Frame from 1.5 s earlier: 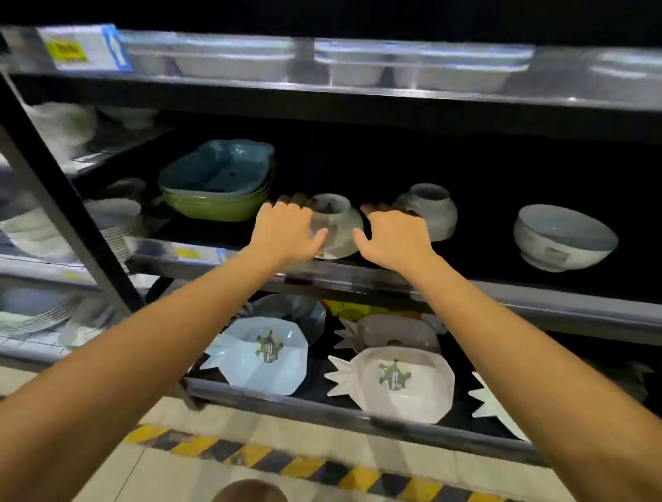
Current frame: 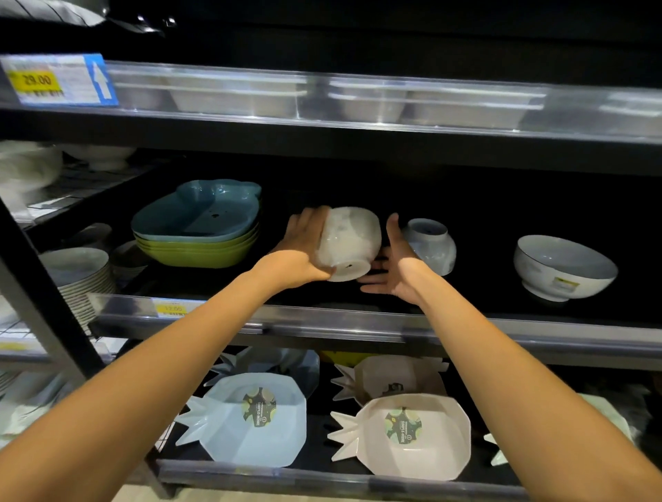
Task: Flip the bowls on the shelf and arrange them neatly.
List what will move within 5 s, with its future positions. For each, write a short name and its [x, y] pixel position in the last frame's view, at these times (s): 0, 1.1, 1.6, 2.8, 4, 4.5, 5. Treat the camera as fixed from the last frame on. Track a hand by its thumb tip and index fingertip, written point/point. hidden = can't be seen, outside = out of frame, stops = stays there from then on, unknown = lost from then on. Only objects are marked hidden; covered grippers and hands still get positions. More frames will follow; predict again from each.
white ceramic bowl: [346, 242] [326, 254] [329, 253] [320, 254] stops
white ceramic bowl: [429, 246] [429, 246] [429, 246] [433, 247] [444, 255] [454, 242] [450, 256]
left hand: [336, 269]/[330, 206] [306, 257]/[294, 236] [315, 252]/[293, 226] [439, 257]/[416, 230] [447, 254]/[408, 241] [439, 265]/[424, 215] [439, 234]/[407, 229]
right hand: [388, 216]/[366, 252] [351, 249]/[360, 245] [358, 245]/[362, 245] [462, 260]/[466, 254] [469, 255]/[484, 245] [505, 226]/[479, 248] [489, 235]/[482, 240]

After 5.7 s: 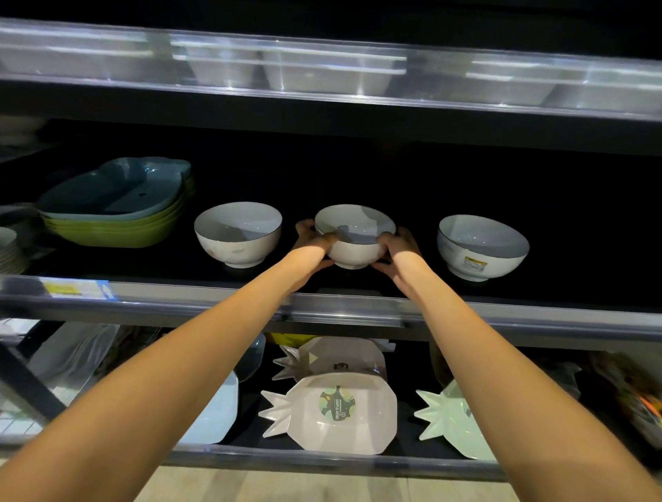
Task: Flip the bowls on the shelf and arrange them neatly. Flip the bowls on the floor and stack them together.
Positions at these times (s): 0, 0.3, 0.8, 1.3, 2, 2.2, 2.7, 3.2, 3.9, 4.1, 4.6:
left hand: [337, 235]/[318, 224] [334, 233]/[318, 219] [346, 233]/[333, 201] [360, 275]/[338, 237] [339, 291]/[321, 237] [368, 221]/[330, 151] unknown
right hand: [375, 240]/[384, 229] [373, 238]/[385, 227] [386, 229]/[398, 212] [398, 270]/[409, 239] [401, 288]/[409, 264] [480, 221]/[464, 192] unknown

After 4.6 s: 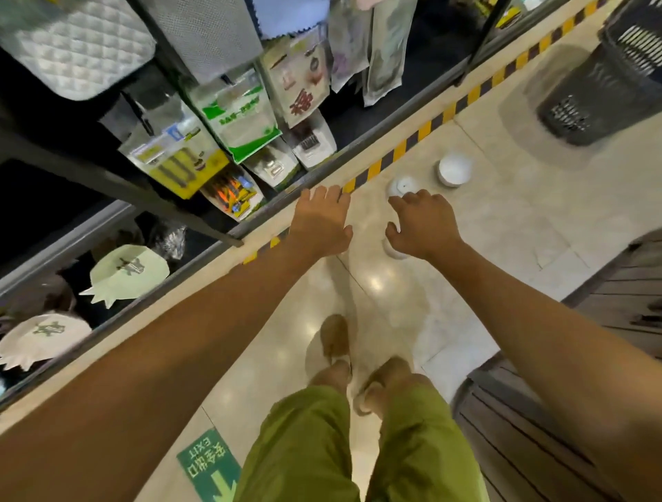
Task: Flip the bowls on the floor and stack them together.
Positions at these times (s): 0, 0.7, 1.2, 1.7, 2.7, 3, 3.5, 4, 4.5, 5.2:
white ceramic bowl: [393, 246] [393, 246] [393, 246] [401, 242] [393, 225] [384, 213] [370, 213] [370, 216] stops
left hand: [348, 230]/[339, 199] [398, 226]/[393, 211] [401, 233]/[392, 222] [399, 234]/[389, 227] [383, 235]/[390, 212] [384, 223]/[376, 204] [360, 223]/[354, 215] [362, 224]/[355, 215] [363, 227]/[354, 216] [390, 211]/[386, 197]
right hand: [389, 222]/[400, 208] [430, 217]/[436, 212] [418, 234]/[423, 232] [408, 236]/[415, 237] [400, 218]/[394, 221] [395, 217]/[390, 209] [383, 220]/[381, 206] [381, 221]/[381, 209] [380, 221]/[379, 211] [411, 209]/[414, 205]

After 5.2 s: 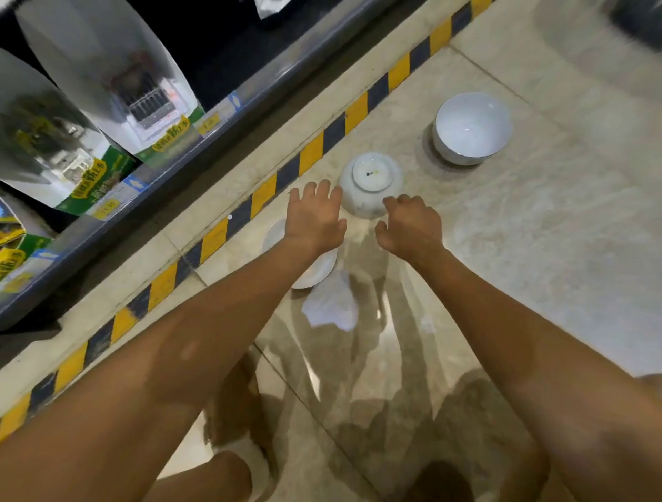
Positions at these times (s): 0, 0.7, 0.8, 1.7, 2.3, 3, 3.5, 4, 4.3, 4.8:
white ceramic bowl: [371, 184] [373, 186] [373, 186] [395, 187] [417, 220] [428, 235] [429, 235] [428, 236] [430, 236] [426, 245]
left hand: [339, 230]/[328, 199] [376, 165]/[354, 150] [377, 164]/[355, 152] [378, 146]/[380, 155] [392, 220]/[380, 204] [409, 240]/[391, 216] [408, 243]/[392, 219] [408, 245]/[391, 221] [410, 247]/[390, 215] [401, 244]/[389, 216]
right hand: [386, 220]/[392, 209] [393, 172]/[398, 190] [395, 171]/[396, 188] [428, 157]/[411, 172] [443, 222]/[440, 204] [452, 243]/[450, 228] [455, 242]/[448, 227] [453, 243]/[448, 229] [454, 245]/[448, 229] [442, 249]/[452, 223]

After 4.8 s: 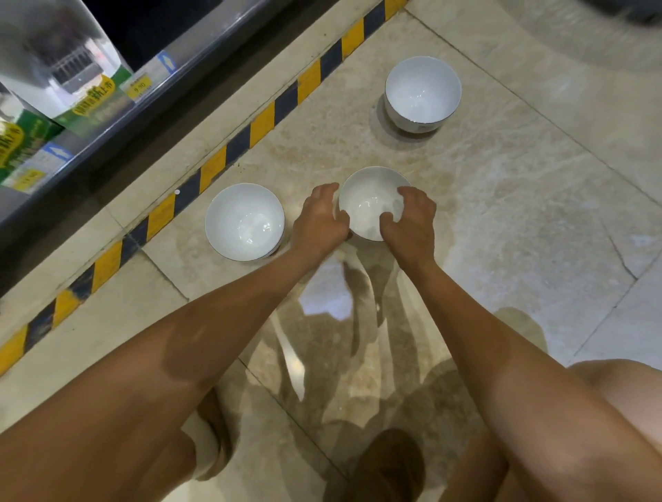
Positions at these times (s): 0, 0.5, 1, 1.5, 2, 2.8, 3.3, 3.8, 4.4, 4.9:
white ceramic bowl: [244, 221] [244, 221] [246, 221] [271, 209] [359, 180] [384, 194] [382, 197] [381, 198] [378, 212] [378, 212]
left hand: [345, 210]/[336, 183] [233, 247]/[216, 222] [208, 240]/[209, 234] [215, 216]/[234, 218] [297, 174]/[313, 174] [343, 187]/[349, 188] [342, 191]/[350, 191] [344, 200]/[348, 190] [380, 158]/[367, 137] [387, 125]/[379, 110]
right hand: [388, 215]/[399, 188] [275, 234]/[293, 215] [275, 221]/[275, 218] [301, 201]/[301, 198] [396, 176]/[396, 172] [416, 195]/[417, 195] [413, 197]/[419, 196] [412, 197]/[418, 200] [445, 157]/[449, 158] [447, 115]/[455, 112]

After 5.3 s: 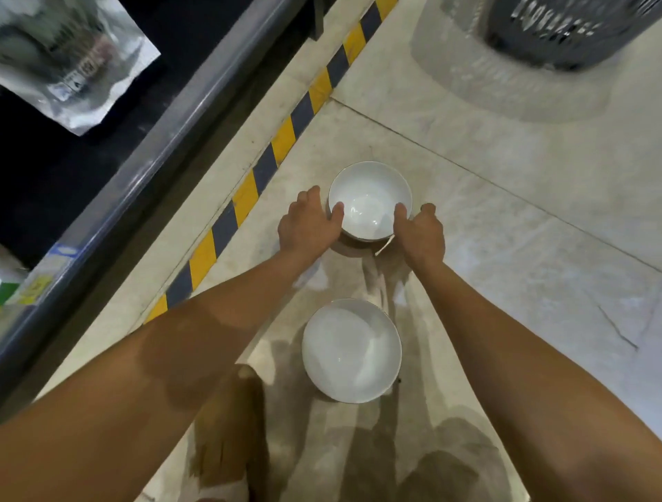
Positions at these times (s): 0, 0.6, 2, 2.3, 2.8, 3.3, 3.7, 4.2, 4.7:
white ceramic bowl: [369, 201] [379, 204] [371, 428] [346, 414] [345, 419] [356, 435] [360, 459] outside outside
left hand: [340, 201]/[316, 184] [342, 202]/[333, 194] [294, 380]/[308, 368] [288, 375]/[302, 366] [294, 364]/[307, 369] [299, 364]/[307, 373] [301, 368]/[307, 374] [299, 418]/[273, 385] unknown
right hand: [402, 204]/[419, 210] [412, 211]/[400, 215] [416, 351]/[399, 351] [395, 343]/[386, 343] [398, 330]/[385, 342] [401, 328]/[399, 328] [392, 333]/[402, 332] [374, 375]/[397, 335] unknown

